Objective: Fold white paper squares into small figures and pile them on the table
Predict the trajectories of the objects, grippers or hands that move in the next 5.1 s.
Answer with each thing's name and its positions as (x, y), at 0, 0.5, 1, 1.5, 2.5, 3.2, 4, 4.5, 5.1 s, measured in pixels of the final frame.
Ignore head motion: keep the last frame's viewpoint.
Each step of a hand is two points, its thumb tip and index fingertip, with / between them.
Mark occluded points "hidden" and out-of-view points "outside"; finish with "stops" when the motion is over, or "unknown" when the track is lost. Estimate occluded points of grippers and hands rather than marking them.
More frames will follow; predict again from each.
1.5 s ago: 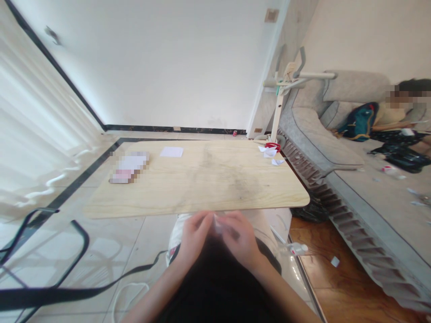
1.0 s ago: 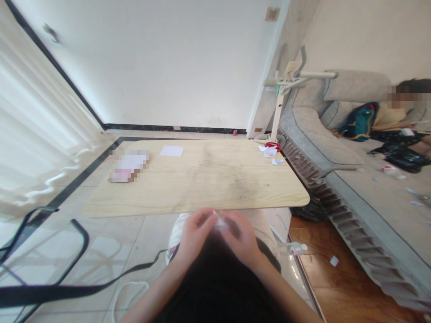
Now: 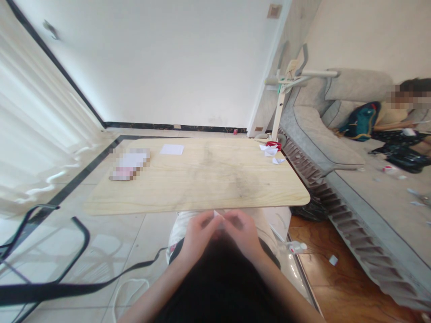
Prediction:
folded white paper: (218, 220) (218, 221) (218, 221) (220, 218) (227, 226) stops
left hand: (222, 216)/(224, 223) (221, 215)/(223, 224) (219, 214)/(223, 220) (222, 216)/(225, 221) (230, 224)/(231, 231) (229, 224)/(229, 238) stops

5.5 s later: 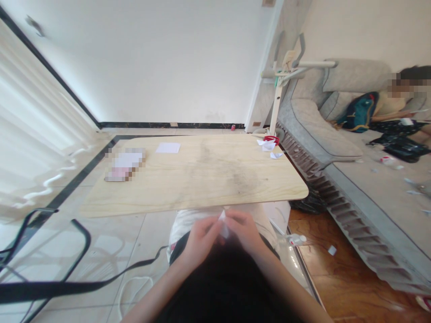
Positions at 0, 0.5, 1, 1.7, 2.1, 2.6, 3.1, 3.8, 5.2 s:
left hand: (223, 220)/(227, 233) (225, 220)/(229, 231) (227, 221)/(228, 233) (229, 223)/(231, 237) (230, 223)/(230, 240) (229, 223)/(231, 240) (232, 227)/(233, 242) (226, 223)/(225, 238) (214, 220)/(213, 235)
right hand: (224, 219)/(219, 222) (225, 217)/(219, 222) (225, 216)/(220, 220) (225, 216)/(221, 222) (226, 216)/(222, 221) (225, 216)/(221, 221) (227, 217)/(228, 227) (224, 215)/(225, 225) (219, 219)/(225, 232)

